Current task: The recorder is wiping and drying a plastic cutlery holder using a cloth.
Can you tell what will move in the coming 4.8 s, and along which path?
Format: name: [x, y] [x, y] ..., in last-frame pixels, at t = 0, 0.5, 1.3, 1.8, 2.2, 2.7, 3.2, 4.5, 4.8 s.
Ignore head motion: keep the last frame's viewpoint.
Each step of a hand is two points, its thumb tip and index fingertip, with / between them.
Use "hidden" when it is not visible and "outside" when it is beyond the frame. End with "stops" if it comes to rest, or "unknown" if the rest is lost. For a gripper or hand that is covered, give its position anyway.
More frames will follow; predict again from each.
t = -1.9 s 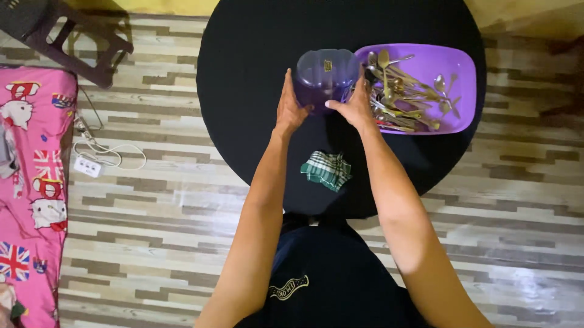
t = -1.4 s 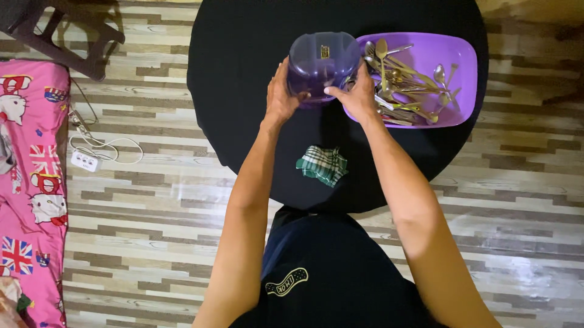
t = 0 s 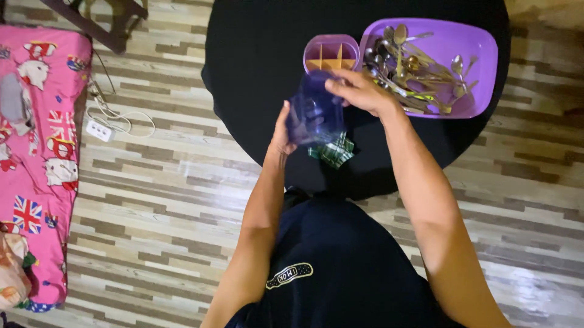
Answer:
translucent blue plastic cutlery holder lid: [315, 109] [294, 100] [322, 109] [345, 122] [345, 131] [351, 144] [373, 151] [362, 148] [374, 127]
green plaid cloth: [334, 151] [310, 139] [326, 111] [331, 124] [330, 149] [337, 160] [360, 147] [361, 149] [367, 125]
left hand: [286, 101]/[309, 100] [268, 100]/[295, 95] [289, 97]/[309, 95] [327, 112]/[333, 99] [328, 116]/[336, 105] [332, 133]/[338, 117] [357, 146]/[355, 122] [345, 142]/[344, 112] [348, 141]/[328, 86]
right hand: [327, 84]/[324, 74] [310, 143]/[312, 128] [331, 129]/[330, 111] [335, 117]/[331, 105] [335, 153]/[334, 137] [343, 169]/[343, 153] [377, 139]/[368, 129] [415, 148]/[372, 126] [387, 142]/[382, 121]

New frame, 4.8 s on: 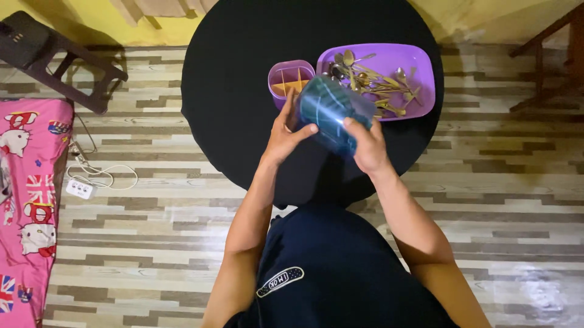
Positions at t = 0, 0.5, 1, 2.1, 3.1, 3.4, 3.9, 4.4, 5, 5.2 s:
translucent blue plastic cutlery holder lid: [335, 113] [332, 114] [336, 112] [342, 116] [349, 117] [338, 108] [361, 99] [334, 119] [334, 105] [335, 103]
green plaid cloth: [328, 111] [315, 118] [314, 112] [332, 97] [355, 104] [334, 126] [350, 106] [326, 103] [314, 111] [318, 122]
left hand: [316, 127]/[294, 89] [304, 108]/[307, 98] [314, 112]/[306, 99] [326, 116]/[308, 106] [317, 117]/[313, 106] [308, 109]/[307, 98] [318, 120]/[302, 106] [314, 108]/[314, 99] [307, 106]/[304, 89] [303, 105]/[303, 86]
right hand: [348, 122]/[341, 108] [328, 156]/[313, 129] [320, 119]/[313, 110] [321, 122]/[327, 104] [362, 104]/[346, 94] [363, 134]/[344, 123] [350, 119]/[350, 109] [328, 154]/[321, 124] [331, 111]/[319, 102] [338, 121]/[322, 113]

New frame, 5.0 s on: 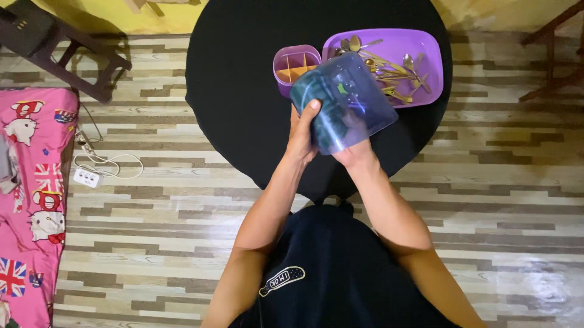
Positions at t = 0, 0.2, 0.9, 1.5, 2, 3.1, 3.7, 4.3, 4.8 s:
translucent blue plastic cutlery holder lid: [343, 102] [344, 100] [340, 118] [343, 120] [356, 108] [325, 104] [333, 99] [322, 116] [329, 120]
green plaid cloth: [321, 108] [326, 119] [328, 100] [327, 129] [350, 84] [332, 142] [350, 104] [321, 129] [315, 106]
left hand: [315, 102]/[312, 84] [311, 102]/[311, 81] [328, 114]/[311, 98] [315, 118]/[314, 100] [330, 112]/[320, 95] [290, 111]/[313, 102] [299, 107]/[310, 92] [295, 111]/[306, 106] [309, 117]/[300, 107]
right hand: [339, 108]/[327, 98] [347, 119]/[330, 109] [326, 118]/[327, 101] [340, 134]/[327, 121] [342, 102]/[341, 87] [347, 137]/[338, 137] [377, 104]/[357, 90] [329, 153]/[332, 141] [316, 126]/[314, 110]

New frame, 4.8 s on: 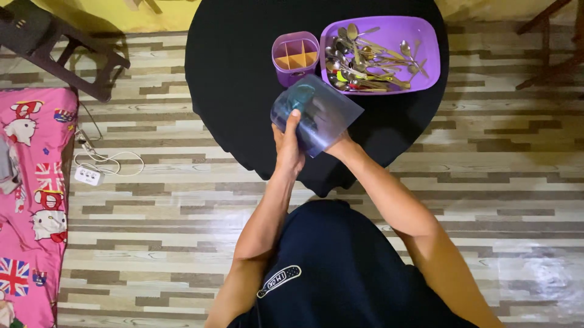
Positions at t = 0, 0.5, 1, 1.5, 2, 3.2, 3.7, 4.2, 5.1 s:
translucent blue plastic cutlery holder lid: [315, 115] [315, 107] [321, 116] [324, 112] [323, 109] [316, 122] [319, 119] [318, 127] [313, 124]
green plaid cloth: [301, 102] [309, 98] [301, 119] [312, 115] [319, 109] [312, 133] [308, 101] [302, 116] [306, 106]
left hand: [294, 112]/[287, 103] [285, 111]/[297, 100] [295, 117]/[292, 103] [291, 116]/[305, 108] [288, 115]/[303, 103] [292, 119]/[303, 109] [310, 126]/[294, 104] [309, 131]/[295, 110] [302, 126]/[290, 104]
right hand: [303, 122]/[301, 106] [326, 100]/[322, 86] [306, 135]/[304, 125] [331, 120]/[317, 110] [359, 114]/[337, 101] [322, 165]/[304, 137] [298, 129]/[302, 108] [296, 135]/[297, 123] [303, 132]/[308, 115]

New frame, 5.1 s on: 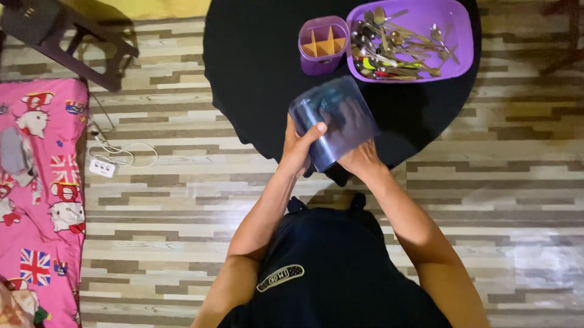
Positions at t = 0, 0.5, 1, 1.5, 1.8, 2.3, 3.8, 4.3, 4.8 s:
translucent blue plastic cutlery holder lid: [333, 122] [330, 114] [352, 108] [350, 99] [333, 90] [343, 107] [340, 117] [351, 116] [338, 105]
green plaid cloth: [326, 104] [323, 144] [342, 119] [334, 113] [341, 110] [333, 100] [327, 123] [322, 122] [318, 108]
left hand: [323, 126]/[308, 101] [310, 120]/[309, 103] [326, 118]/[328, 98] [322, 113]/[329, 95] [309, 107]/[311, 84] [310, 116]/[326, 106] [315, 115]/[318, 101] [327, 119]/[326, 101] [310, 107]/[316, 95]
right hand: [322, 131]/[328, 113] [331, 148]/[323, 129] [371, 113]/[349, 103] [365, 117]/[349, 106] [375, 103]/[347, 100] [347, 142]/[332, 113] [332, 143]/[328, 127] [326, 125]/[323, 121] [337, 132]/[345, 111]

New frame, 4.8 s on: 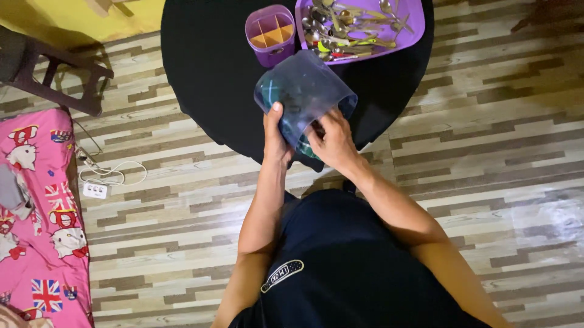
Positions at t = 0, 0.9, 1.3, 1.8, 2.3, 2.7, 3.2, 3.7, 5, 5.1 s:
translucent blue plastic cutlery holder lid: [305, 98] [305, 107] [311, 102] [320, 99] [317, 107] [343, 89] [319, 120] [323, 116] [301, 111] [303, 114]
green plaid cloth: [285, 105] [299, 91] [296, 112] [324, 108] [317, 108] [326, 82] [306, 117] [320, 99] [371, 136] [376, 114]
left hand: [276, 105]/[283, 92] [290, 104]/[279, 91] [291, 111]/[286, 92] [294, 111]/[298, 90] [295, 124]/[301, 101] [288, 119]/[275, 101] [288, 119]/[300, 104] [299, 120]/[296, 100] [282, 118]/[273, 102] [290, 120]/[274, 99]
right hand: [308, 125]/[312, 103] [305, 91]/[300, 88] [300, 118]/[295, 103] [347, 102]/[329, 97] [374, 87]/[327, 79] [332, 108]/[327, 95] [310, 159]/[296, 138] [311, 124]/[314, 108] [387, 134]/[368, 127] [368, 137]/[357, 128]

